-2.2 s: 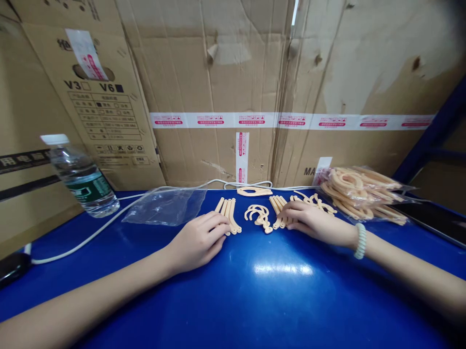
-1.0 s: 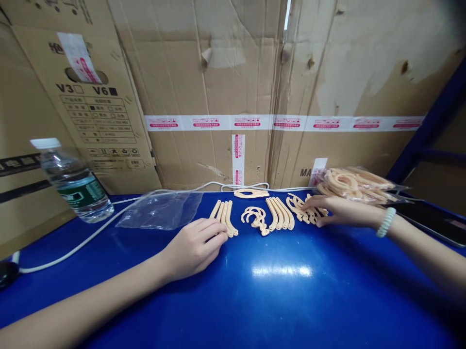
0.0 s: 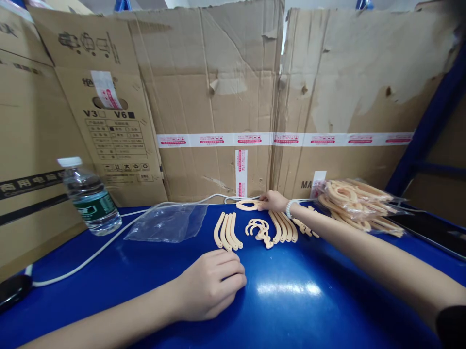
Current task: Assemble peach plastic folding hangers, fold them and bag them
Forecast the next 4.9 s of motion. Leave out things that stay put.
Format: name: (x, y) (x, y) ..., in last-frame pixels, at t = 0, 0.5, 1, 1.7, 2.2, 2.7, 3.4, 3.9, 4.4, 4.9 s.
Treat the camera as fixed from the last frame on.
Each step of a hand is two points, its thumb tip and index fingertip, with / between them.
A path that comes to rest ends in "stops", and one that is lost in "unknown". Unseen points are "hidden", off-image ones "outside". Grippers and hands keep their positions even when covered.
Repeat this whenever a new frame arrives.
peach curved hanger arm: (248, 207) (272, 217) (266, 267) (232, 249) (262, 275) (240, 303) (224, 338) (226, 303) (224, 292) (233, 290)
peach curved hanger arm: (248, 201) (284, 235) (281, 294) (275, 280) (280, 268) (237, 311) (238, 344) (232, 301) (246, 302) (257, 287)
peach hanger hook: hidden (278, 222) (273, 282) (246, 256) hidden hidden hidden hidden (237, 279) (245, 285)
small peach hanger end piece: hidden (289, 209) (292, 258) (295, 218) (311, 248) (308, 264) (312, 341) (301, 220) (319, 220) hidden
left hand: (236, 283)/(246, 288) (239, 265)/(247, 259) (262, 282)/(262, 274) (241, 252)/(238, 255) (260, 279)/(261, 276) (266, 282)/(263, 293) (262, 289)/(252, 313) (258, 265)/(253, 295) (255, 259)/(256, 268) (250, 251)/(256, 247)
right hand: (255, 203)/(254, 200) (289, 206)/(288, 211) (281, 266)/(281, 264) (293, 247)/(297, 253) (284, 265)/(291, 270) (279, 273)/(277, 278) (291, 312)/(268, 310) (312, 234)/(296, 229) (319, 218)/(313, 218) (281, 304)/(256, 295)

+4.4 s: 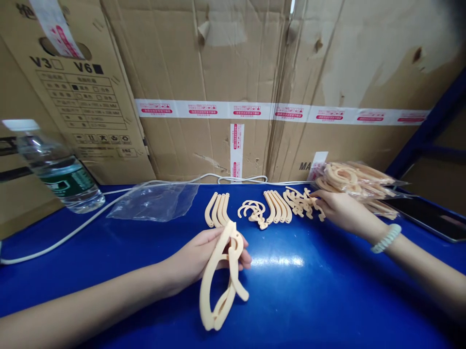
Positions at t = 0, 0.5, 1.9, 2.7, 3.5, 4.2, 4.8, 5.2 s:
peach curved hanger arm: (208, 275) (219, 274) (230, 265) (225, 260) (224, 260) (229, 256) (240, 247) (239, 241)
peach curved hanger arm: (232, 286) (244, 270) (288, 249) (290, 206) (283, 203) stops
peach hanger hook: (224, 260) (232, 266) (253, 253) (246, 247) (247, 247) (250, 245) (268, 272) (237, 275)
small peach hanger end piece: hidden hidden (231, 234) (227, 225) (227, 226) (230, 226) (262, 227) (276, 241)
left hand: (245, 240)/(245, 248) (240, 231)/(247, 227) (245, 242)/(239, 259) (239, 233)/(233, 249) (240, 234)/(233, 250) (244, 241)/(241, 242) (241, 248)/(251, 243) (235, 245)/(250, 235)
right hand: (315, 199)/(308, 200) (270, 286)/(244, 276) (272, 282)/(267, 285) (295, 211)/(286, 212) (291, 217)/(285, 220) (284, 242)/(265, 229) (281, 262)/(260, 238) (278, 243)/(271, 243)

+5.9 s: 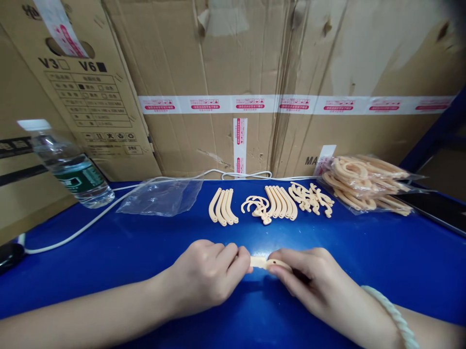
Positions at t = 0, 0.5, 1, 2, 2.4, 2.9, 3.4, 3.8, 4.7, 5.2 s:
peach curved hanger arm: (253, 262) (228, 249) (216, 256) (221, 243) (227, 239) (203, 195) (208, 197) stops
peach hanger hook: (232, 274) (226, 278) (247, 258) (286, 251) (282, 258) (287, 249) (273, 210) (252, 203) (249, 192) (251, 191)
small peach hanger end piece: (280, 265) (316, 197) hidden hidden hidden hidden hidden hidden hidden hidden
pile of peach hanger hooks: (256, 207) (256, 207) (256, 207) (256, 207) (256, 207) (256, 207) (256, 207) (249, 206) (246, 194) (248, 193)
row of peach hanger arms: (281, 203) (281, 203) (281, 203) (281, 203) (281, 203) (281, 203) (281, 203) (281, 203) (281, 203) (273, 189)
left hand: (249, 265)/(243, 257) (241, 238)/(239, 255) (236, 222)/(233, 225) (259, 287)/(257, 286) (254, 285)/(252, 294) (216, 223)/(227, 229) (214, 219)/(217, 213) (227, 236)/(229, 215) (228, 238)/(230, 213) (241, 262)/(243, 222)
right hand: (270, 268)/(280, 288) (314, 201)/(306, 198) (309, 212)/(289, 210) (270, 295)/(269, 289) (267, 312)/(263, 297) (275, 261)/(273, 259) (280, 220)/(269, 215) (259, 226)/(246, 211) (265, 204)/(259, 194) (274, 207)/(268, 207)

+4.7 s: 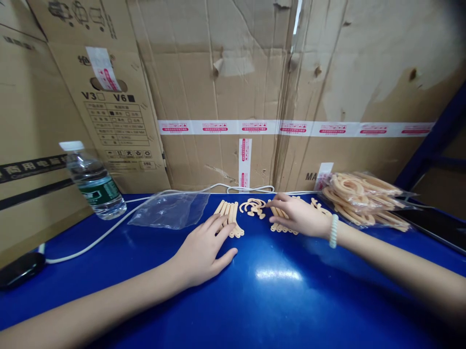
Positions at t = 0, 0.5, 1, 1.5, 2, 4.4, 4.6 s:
row of peach hanger arms: (230, 216) (232, 213) (231, 210) (230, 205) stops
row of peach hanger arms: (280, 215) (276, 204) (280, 205) stops
pile of small peach hanger pieces: (317, 206) (317, 206) (306, 202) (302, 200) (299, 198) (314, 204) (314, 204)
left hand: (236, 250)/(237, 226) (249, 274)/(249, 234) (244, 264)/(247, 228) (240, 248)/(243, 220) stops
right hand: (269, 218)/(264, 208) (278, 221)/(272, 221) (296, 214)/(289, 201) (305, 203)/(295, 195) (296, 204)/(290, 204) unknown

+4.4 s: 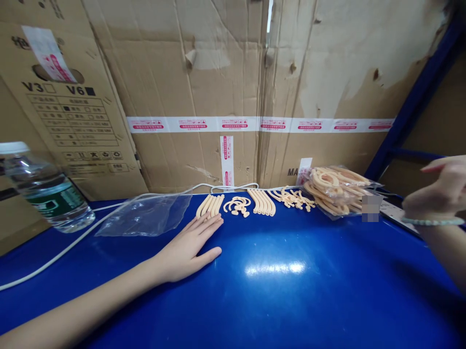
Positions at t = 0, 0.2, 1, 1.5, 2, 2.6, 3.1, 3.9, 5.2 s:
peach curved hanger arm: (202, 207) (202, 207) (202, 207) (202, 207) (202, 207) (202, 207) (202, 207) (200, 211) (222, 222)
peach hanger hook: (239, 204) (239, 204) (239, 204) (239, 204) (239, 204) (239, 204) (240, 203) (245, 193) (254, 208)
left hand: (221, 249)/(225, 222) (221, 249)/(226, 222) (221, 249)/(227, 222) (220, 248)/(226, 222) (220, 249)/(225, 224) (209, 235)/(211, 218) (202, 230)/(208, 218) (197, 229)/(205, 229) (226, 248)/(221, 222)

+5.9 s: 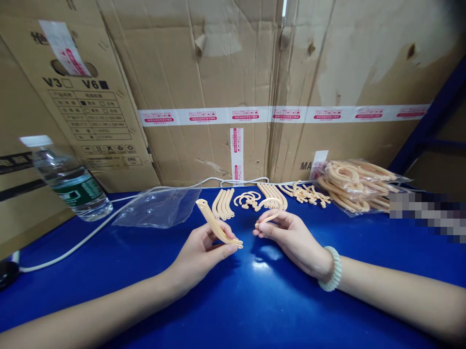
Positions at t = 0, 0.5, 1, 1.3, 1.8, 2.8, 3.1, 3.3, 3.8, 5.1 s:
peach curved hanger arm: (215, 226) (208, 234) (211, 248) (213, 247) (217, 237) (213, 225) (212, 224) (214, 226) (219, 225) (223, 227)
peach hanger hook: (271, 212) (274, 212) (261, 218) (259, 217) (266, 221) (246, 209) (247, 210) (243, 219) (240, 222) (250, 206)
peach curved hanger arm: (266, 194) (266, 194) (266, 194) (266, 194) (266, 194) (268, 194) (257, 204) (257, 206) (266, 215) (276, 222)
left hand: (239, 246)/(231, 239) (238, 245)/(227, 246) (241, 251)/(232, 260) (244, 250)/(235, 260) (250, 250)/(238, 251) (249, 235)/(240, 232) (248, 237)/(241, 232) (248, 240)/(236, 229) (249, 243)/(233, 224) (208, 205)/(205, 210)
right hand: (258, 227)/(260, 224) (256, 228)/(257, 226) (250, 244)/(249, 243) (250, 244)/(253, 242) (248, 245)/(259, 244) (275, 191)/(268, 191) (275, 206)/(267, 206) (267, 217)/(267, 206) (254, 243)/(253, 223) (285, 225)/(284, 219)

